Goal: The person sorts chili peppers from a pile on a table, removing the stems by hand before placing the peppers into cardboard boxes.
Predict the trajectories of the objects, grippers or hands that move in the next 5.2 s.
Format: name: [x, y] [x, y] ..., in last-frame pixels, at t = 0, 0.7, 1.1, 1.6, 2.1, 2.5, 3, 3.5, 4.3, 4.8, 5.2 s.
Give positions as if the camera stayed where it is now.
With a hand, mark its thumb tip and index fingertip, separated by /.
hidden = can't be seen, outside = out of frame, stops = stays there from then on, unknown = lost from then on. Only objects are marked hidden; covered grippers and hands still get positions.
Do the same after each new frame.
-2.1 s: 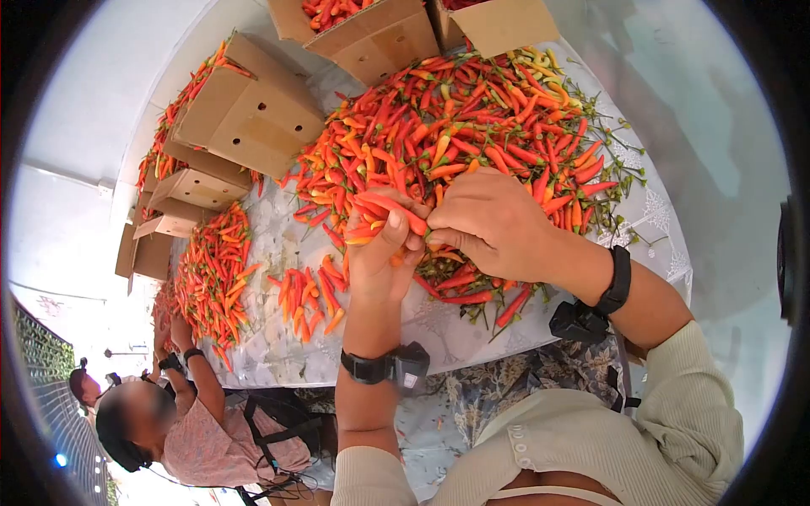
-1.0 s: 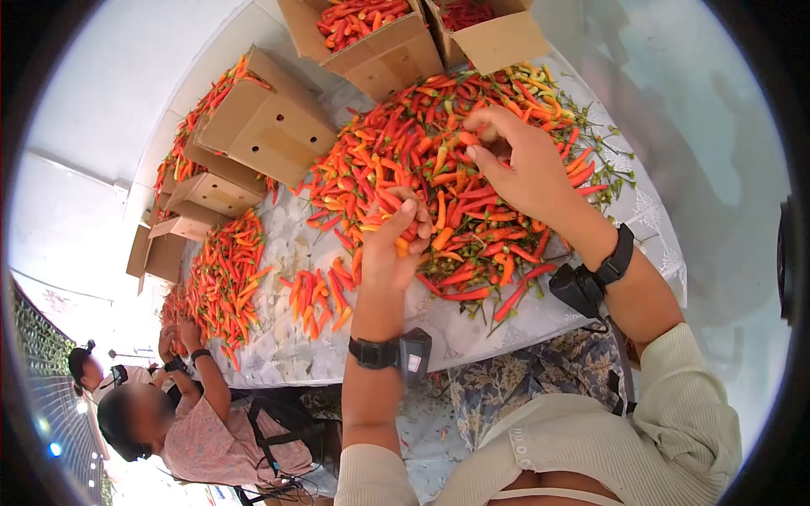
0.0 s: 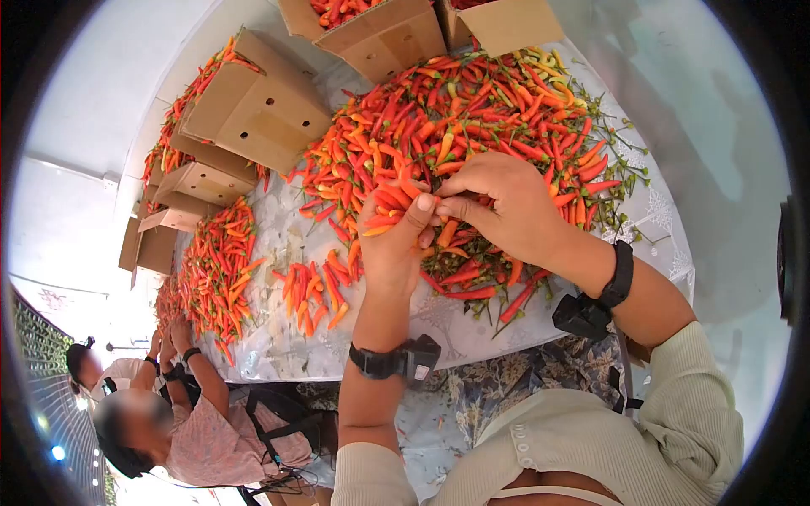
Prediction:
orange chili pepper: [410, 186] [390, 190] [391, 191] hidden hidden hidden hidden hidden hidden hidden hidden
red chili pepper: hidden hidden [481, 185] [464, 172] [414, 194] [413, 200] [396, 197] hidden hidden hidden hidden
red chili pepper: hidden hidden hidden hidden hidden hidden hidden [470, 157] [408, 194] [389, 194] hidden
left hand: [421, 192]/[418, 188] [388, 194]/[401, 185] [394, 185]/[392, 175] [405, 189]/[406, 186] [429, 192]/[426, 184] [409, 194]/[420, 190] [381, 185]/[386, 180] [407, 194]/[402, 182] [429, 197]/[420, 188] [398, 194]/[396, 183] [411, 199]/[402, 185]
right hand: [446, 207]/[453, 195] [455, 207]/[453, 201] [501, 171]/[503, 157] [498, 175]/[501, 168] [453, 205]/[462, 195] [450, 219]/[457, 209] [497, 128]/[508, 113] [481, 165]/[490, 154] [448, 218]/[458, 211] [487, 145]/[476, 125] [499, 157]/[477, 140]

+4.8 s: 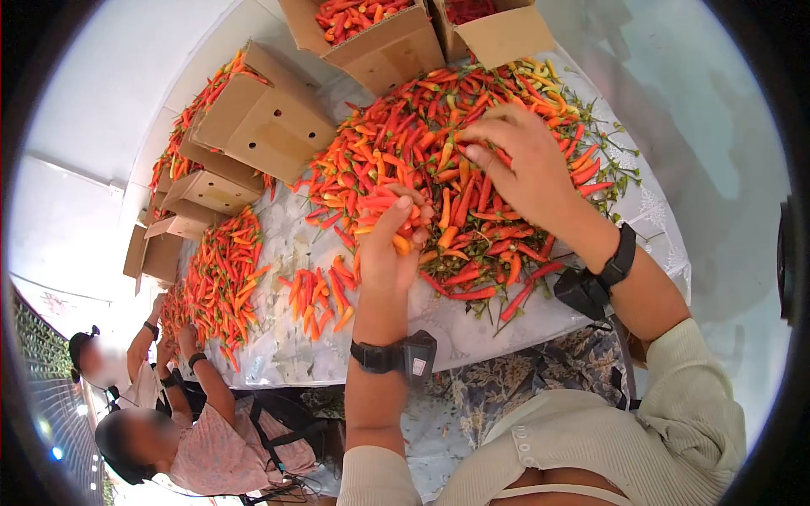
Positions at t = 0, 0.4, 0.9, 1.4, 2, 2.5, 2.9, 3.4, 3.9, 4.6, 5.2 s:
orange chili pepper: hidden [469, 172] [420, 192] [413, 205] [400, 200] [404, 196] hidden hidden hidden hidden hidden
red-orange chili pepper: hidden hidden hidden hidden hidden [461, 155] [410, 198] [412, 204] [401, 199] hidden hidden
red chili pepper: hidden hidden hidden hidden hidden hidden hidden hidden hidden [433, 151] [406, 194]
left hand: [401, 198]/[399, 188] [413, 203]/[404, 191] [424, 200]/[417, 183] [422, 211]/[424, 201] [413, 209]/[407, 196] [418, 206]/[416, 191] [419, 201]/[408, 189] [410, 204]/[412, 192] [397, 198]/[399, 186] [418, 203]/[415, 191] [408, 197]/[402, 188]
right hand: [482, 151]/[472, 133] [495, 164]/[474, 147] [452, 204]/[450, 190] [454, 229]/[460, 223] [491, 145]/[488, 124] [475, 147]/[481, 140] [445, 205]/[448, 202] [451, 220]/[453, 211] [470, 169]/[463, 144] [464, 167]/[465, 157] [449, 207]/[453, 194]

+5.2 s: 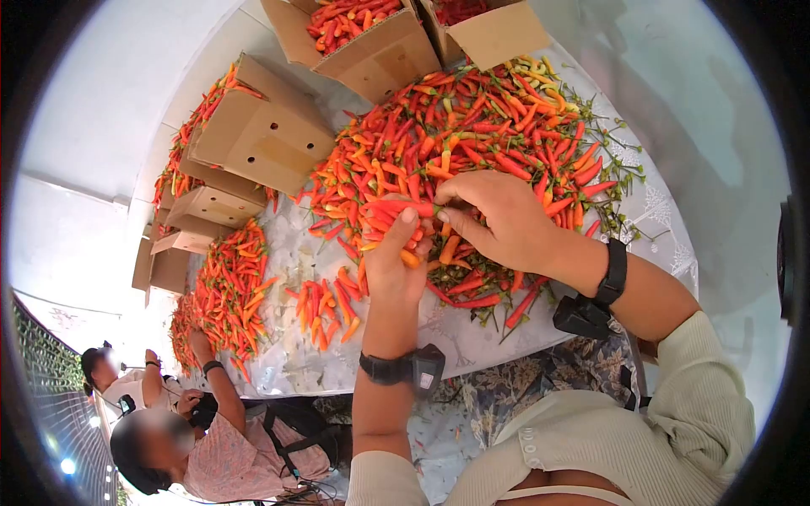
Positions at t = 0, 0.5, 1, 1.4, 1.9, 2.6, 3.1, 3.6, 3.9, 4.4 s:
red chili pepper: [405, 207] [410, 210] [392, 207] [386, 211] hidden hidden hidden hidden hidden hidden
red-orange chili pepper: hidden hidden hidden hidden [431, 171] [405, 215] [381, 221] hidden hidden hidden
left hand: [407, 210]/[400, 200] [424, 211]/[414, 205] [403, 213]/[407, 201] [395, 212]/[389, 199] [415, 215]/[403, 196] [422, 224]/[414, 208] [392, 229]/[391, 215] [373, 223]/[372, 202] [372, 219]/[375, 203] [395, 231]/[390, 204]
right hand: [448, 219]/[452, 206] [452, 235]/[458, 223] [444, 254]/[440, 241] [489, 156]/[503, 150] [463, 176]/[468, 169] [450, 237]/[453, 230] [457, 201]/[457, 191] [476, 208]/[468, 203] [464, 233]/[446, 230] [463, 197]/[456, 180]

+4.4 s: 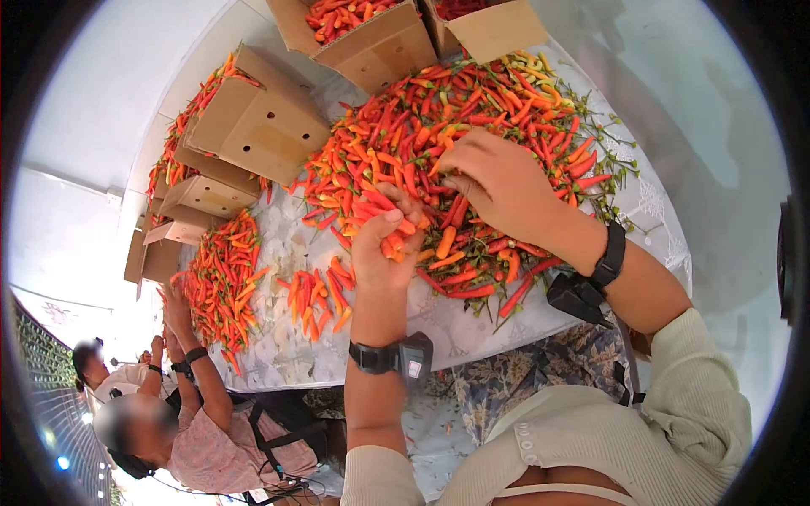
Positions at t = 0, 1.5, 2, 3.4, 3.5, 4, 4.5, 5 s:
bunch of red and orange chili peppers: [386, 221] [390, 221] [160, 344] hidden hidden hidden hidden hidden
yellow-orange chili pepper: [439, 164] [388, 199] [162, 286] hidden hidden hidden hidden hidden
left hand: [390, 216]/[386, 189] [381, 198]/[386, 185] [151, 258]/[121, 277] [379, 162]/[380, 155] [376, 170]/[377, 162] [401, 173]/[408, 167] [390, 174]/[401, 170] [425, 180]/[430, 179]
right hand: [458, 184]/[452, 167] [446, 179]/[448, 174] [486, 154]/[485, 151] [517, 104]/[512, 92] [501, 118]/[501, 110] [474, 160]/[482, 150] [475, 168]/[480, 154] [449, 177]/[449, 160]

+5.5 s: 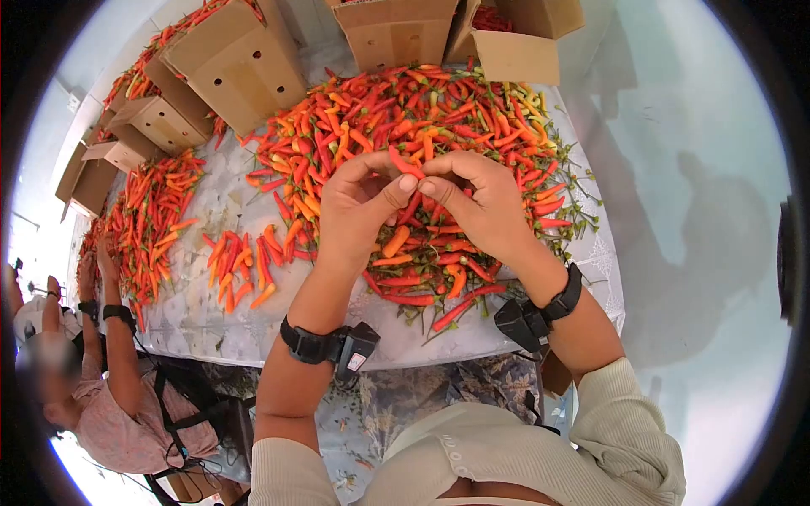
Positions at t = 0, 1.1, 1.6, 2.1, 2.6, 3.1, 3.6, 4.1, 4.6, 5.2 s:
small red chili pepper: [405, 164] [398, 181] [395, 171] [341, 168] [365, 169] hidden hidden hidden hidden hidden
small red-orange chili pepper: hidden hidden hidden hidden [467, 133] [683, 307] hidden hidden hidden hidden
left hand: [406, 179]/[403, 167] [398, 183]/[402, 189] [403, 179]/[395, 178] [365, 165]/[367, 159] [384, 162]/[386, 162] [385, 165]/[387, 160] [383, 167]/[384, 162] [385, 169]/[389, 167] [374, 165]/[380, 164] [354, 162]/[369, 163]
right hand: [423, 187]/[425, 177] [426, 207]/[429, 206] [419, 202]/[435, 206] [431, 185]/[448, 181] [467, 145]/[465, 144] [687, 307]/[683, 306] [655, 309]/[666, 302] [483, 244]/[486, 176] [456, 152]/[454, 125] [431, 206]/[435, 190]

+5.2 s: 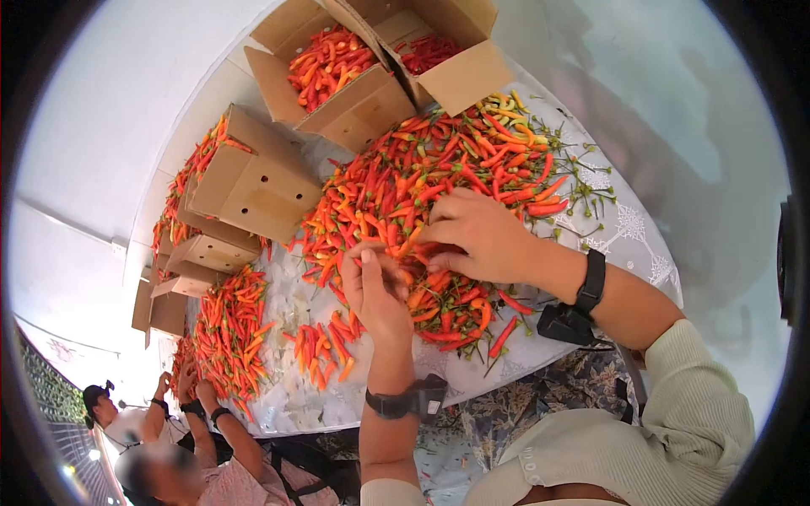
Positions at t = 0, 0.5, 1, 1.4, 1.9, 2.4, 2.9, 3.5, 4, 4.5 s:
red-orange chili pepper: hidden [431, 209] [390, 246] [386, 251] [386, 261] [362, 263] [361, 263] [408, 269] [378, 266] [371, 260]
long red chili pepper: hidden hidden hidden hidden hidden hidden [432, 219] [417, 233] [395, 238] [387, 239]
left hand: [362, 252]/[376, 246] [392, 248]/[410, 250] [409, 247]/[407, 237] [401, 244]/[405, 241] [373, 248]/[392, 253] [367, 245]/[376, 240] [374, 248]/[383, 244] [431, 254]/[430, 241] [402, 251]/[402, 235] [390, 251]/[403, 248]
right hand: [439, 259]/[436, 245] [442, 214]/[444, 191] [431, 246]/[425, 236] [429, 259]/[433, 250] [439, 231]/[434, 225] [456, 254]/[457, 238] [444, 227]/[439, 206] [428, 245]/[430, 227] [427, 260]/[430, 256] [433, 262]/[432, 251]

